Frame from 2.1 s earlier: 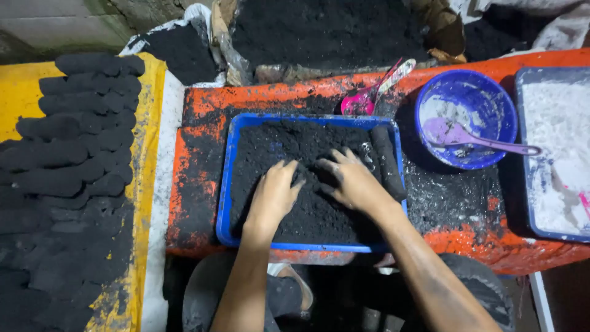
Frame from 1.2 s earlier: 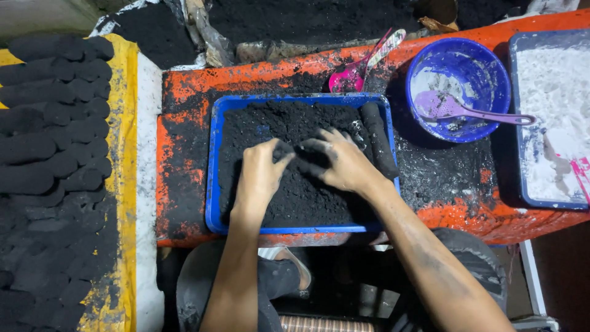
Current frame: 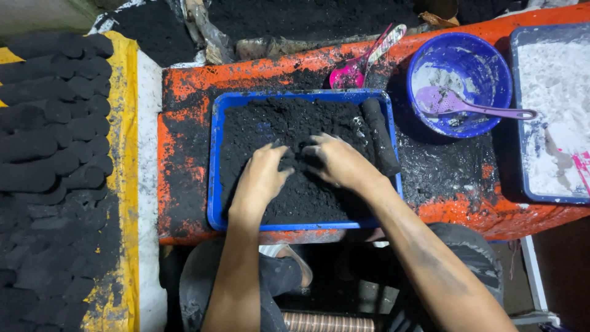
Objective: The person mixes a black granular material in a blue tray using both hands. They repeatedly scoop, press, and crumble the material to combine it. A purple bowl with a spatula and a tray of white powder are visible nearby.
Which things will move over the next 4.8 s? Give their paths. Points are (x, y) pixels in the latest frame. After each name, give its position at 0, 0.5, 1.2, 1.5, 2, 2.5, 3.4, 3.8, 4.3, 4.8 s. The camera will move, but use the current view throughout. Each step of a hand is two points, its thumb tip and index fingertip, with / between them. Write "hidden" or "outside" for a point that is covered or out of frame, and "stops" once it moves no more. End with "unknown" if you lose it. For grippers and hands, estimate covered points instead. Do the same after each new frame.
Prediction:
left hand: (290, 171)/(286, 150) (293, 157)/(284, 150) (296, 142)/(283, 127) (289, 146)/(281, 132) (312, 176)/(301, 140) (302, 135)/(303, 123) (308, 151)/(304, 136) (313, 169)/(304, 140) (299, 139)/(297, 110) (307, 173)/(299, 138)
right hand: (309, 173)/(297, 154) (300, 185)/(301, 138) (309, 154)/(306, 126) (315, 147)/(321, 147) (312, 139)/(310, 108) (323, 125)/(321, 105) (326, 128)/(321, 114) (327, 154)/(319, 128) (314, 166)/(306, 125) (326, 162)/(319, 143)

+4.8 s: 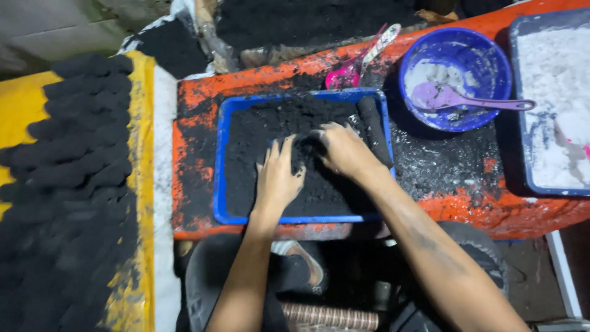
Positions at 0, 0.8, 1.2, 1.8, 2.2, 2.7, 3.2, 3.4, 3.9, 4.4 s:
left hand: (302, 168)/(294, 136) (281, 150)/(276, 126) (283, 149)/(278, 136) (294, 166)/(292, 135) (295, 153)/(291, 132) (303, 189)/(296, 161) (316, 199)/(287, 159) (307, 174)/(292, 138) (294, 141)/(289, 117) (280, 138)/(283, 137)
right hand: (321, 158)/(314, 140) (316, 141)/(309, 116) (310, 142)/(309, 125) (322, 171)/(303, 138) (319, 147)/(315, 137) (312, 191)/(316, 152) (319, 217)/(314, 149) (308, 189)/(305, 136) (318, 147)/(313, 139) (325, 147)/(324, 141)

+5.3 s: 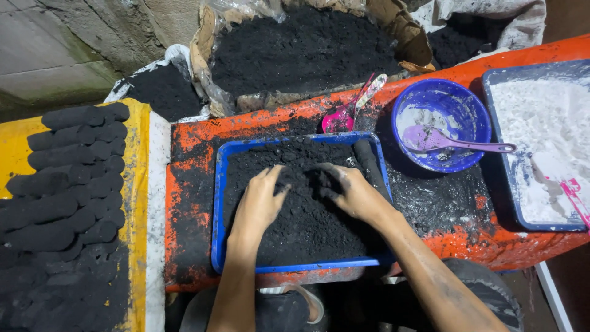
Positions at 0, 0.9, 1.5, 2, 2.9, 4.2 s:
left hand: (288, 187)/(283, 170) (290, 197)/(289, 183) (291, 182)/(283, 166) (295, 180)/(293, 174) (285, 197)/(282, 177) (295, 213)/(288, 179)
right hand: (319, 190)/(313, 167) (321, 197)/(318, 191) (316, 210)/(314, 172) (319, 192)/(316, 177) (314, 209)/(298, 176) (310, 210)/(299, 183)

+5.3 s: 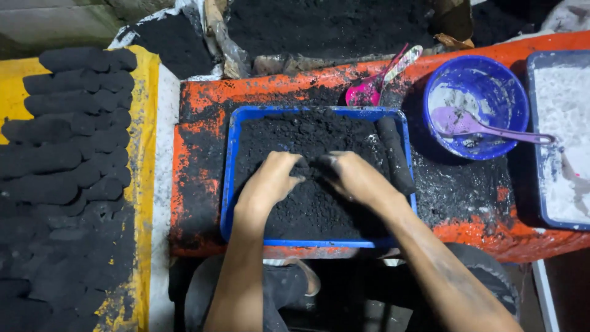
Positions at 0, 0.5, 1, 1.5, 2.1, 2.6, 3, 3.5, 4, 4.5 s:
left hand: (302, 182)/(304, 163) (310, 159)/(306, 149) (304, 150)/(298, 140) (304, 154)/(299, 138) (300, 157)/(297, 139) (309, 191)/(312, 156) (299, 193)/(302, 153) (305, 175)/(302, 157) (301, 166)/(299, 139) (302, 162)/(300, 134)
right hand: (322, 179)/(315, 168) (345, 216)/(321, 167) (317, 181)/(313, 156) (326, 166)/(323, 162) (341, 178)/(348, 171) (332, 173)/(327, 154) (358, 197)/(340, 170) (326, 168)/(326, 156) (321, 200)/(306, 171) (321, 171)/(318, 153)

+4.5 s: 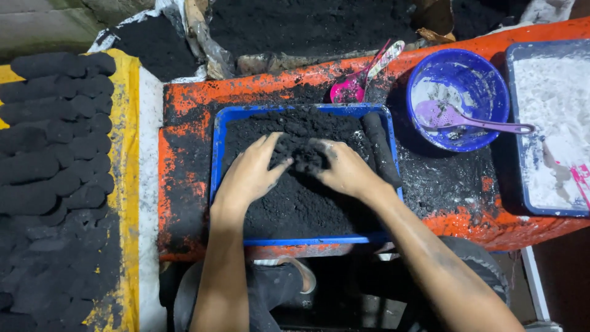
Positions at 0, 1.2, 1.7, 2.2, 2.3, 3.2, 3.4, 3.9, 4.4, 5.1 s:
left hand: (284, 162)/(282, 134) (291, 165)/(292, 137) (289, 160)/(290, 151) (290, 156)/(284, 134) (290, 159)/(286, 138) (285, 153)/(278, 139) (285, 156)/(278, 138) (297, 200)/(296, 162) (297, 169)/(301, 162) (284, 167)/(288, 158)
right hand: (304, 170)/(302, 152) (317, 161)/(312, 144) (312, 161)/(316, 145) (310, 205)/(292, 159) (310, 204)/(291, 170) (309, 166)/(303, 146) (316, 171)/(321, 167) (309, 178)/(299, 145) (321, 173)/(308, 144) (305, 174)/(298, 151)

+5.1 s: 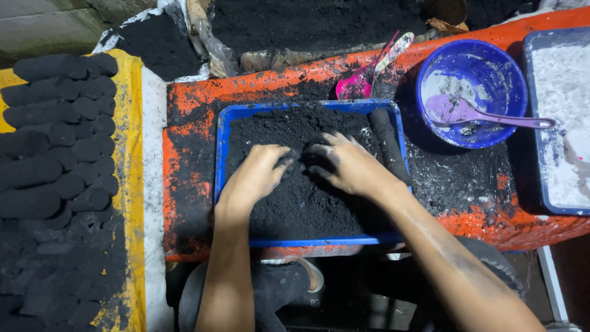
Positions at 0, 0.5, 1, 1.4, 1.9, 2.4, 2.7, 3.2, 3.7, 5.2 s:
left hand: (289, 166)/(293, 156) (296, 154)/(288, 155) (292, 161)/(293, 155) (285, 159)/(280, 154) (279, 158)/(278, 143) (280, 157)/(278, 142) (279, 157)/(278, 145) (279, 158)/(278, 144) (279, 158)/(278, 145) (277, 150)/(275, 145)
right hand: (311, 173)/(304, 149) (309, 164)/(309, 165) (326, 161)/(326, 152) (312, 171)/(306, 154) (313, 203)/(305, 194) (310, 189)/(304, 177) (314, 153)/(320, 138) (315, 160)/(318, 145) (316, 154)/(319, 145) (306, 180)/(304, 170)

